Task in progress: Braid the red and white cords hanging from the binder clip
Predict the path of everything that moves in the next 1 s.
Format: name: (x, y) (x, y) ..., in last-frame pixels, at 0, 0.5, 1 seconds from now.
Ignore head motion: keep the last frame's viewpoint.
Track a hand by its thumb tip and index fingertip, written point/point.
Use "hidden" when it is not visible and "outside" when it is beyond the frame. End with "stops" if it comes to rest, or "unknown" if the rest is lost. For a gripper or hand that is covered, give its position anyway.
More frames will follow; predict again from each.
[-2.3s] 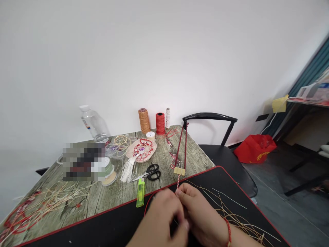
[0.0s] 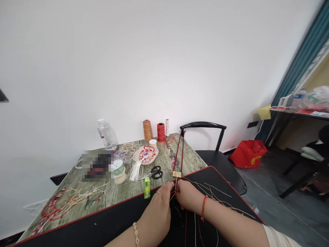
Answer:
left hand: (165, 207)/(176, 185) (163, 211)/(178, 191) (165, 208)/(179, 193)
right hand: (171, 192)/(174, 196) (178, 196)/(182, 203) (198, 202)/(196, 205)

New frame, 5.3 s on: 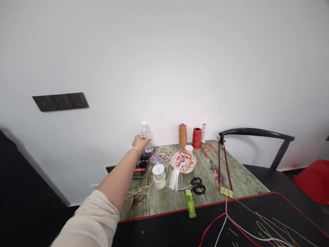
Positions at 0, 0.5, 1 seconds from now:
clear plastic water bottle: (147, 137) (142, 130) (160, 187)
left hand: (146, 137)/(143, 136) (145, 126)/(142, 126) (178, 177)/(165, 165)

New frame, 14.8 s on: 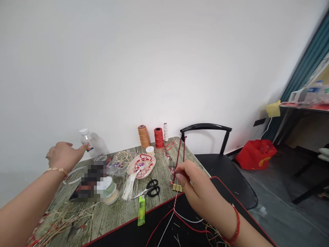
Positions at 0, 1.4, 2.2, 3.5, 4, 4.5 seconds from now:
right hand: (181, 176)/(177, 177) (187, 213)/(178, 211) (184, 207)/(180, 210) (189, 214)/(180, 209) (184, 213)/(179, 218) (185, 213)/(181, 216)

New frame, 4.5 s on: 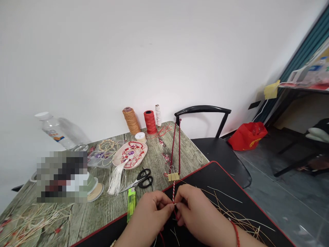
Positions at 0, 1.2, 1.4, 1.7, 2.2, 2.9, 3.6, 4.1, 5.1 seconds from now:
left hand: (174, 204)/(174, 210) (165, 207)/(171, 215) (163, 213)/(170, 220) (168, 209)/(169, 221) (167, 208)/(169, 222) (169, 204)/(171, 216) (171, 207)/(175, 214) (174, 202)/(172, 212) (173, 197)/(170, 209)
right hand: (181, 205)/(176, 210) (176, 210)/(173, 205) (177, 211)/(174, 206) (179, 212)/(174, 206) (180, 214)/(174, 206) (180, 215)/(174, 206) (179, 215)/(175, 207) (180, 209)/(175, 203) (177, 206)/(177, 217)

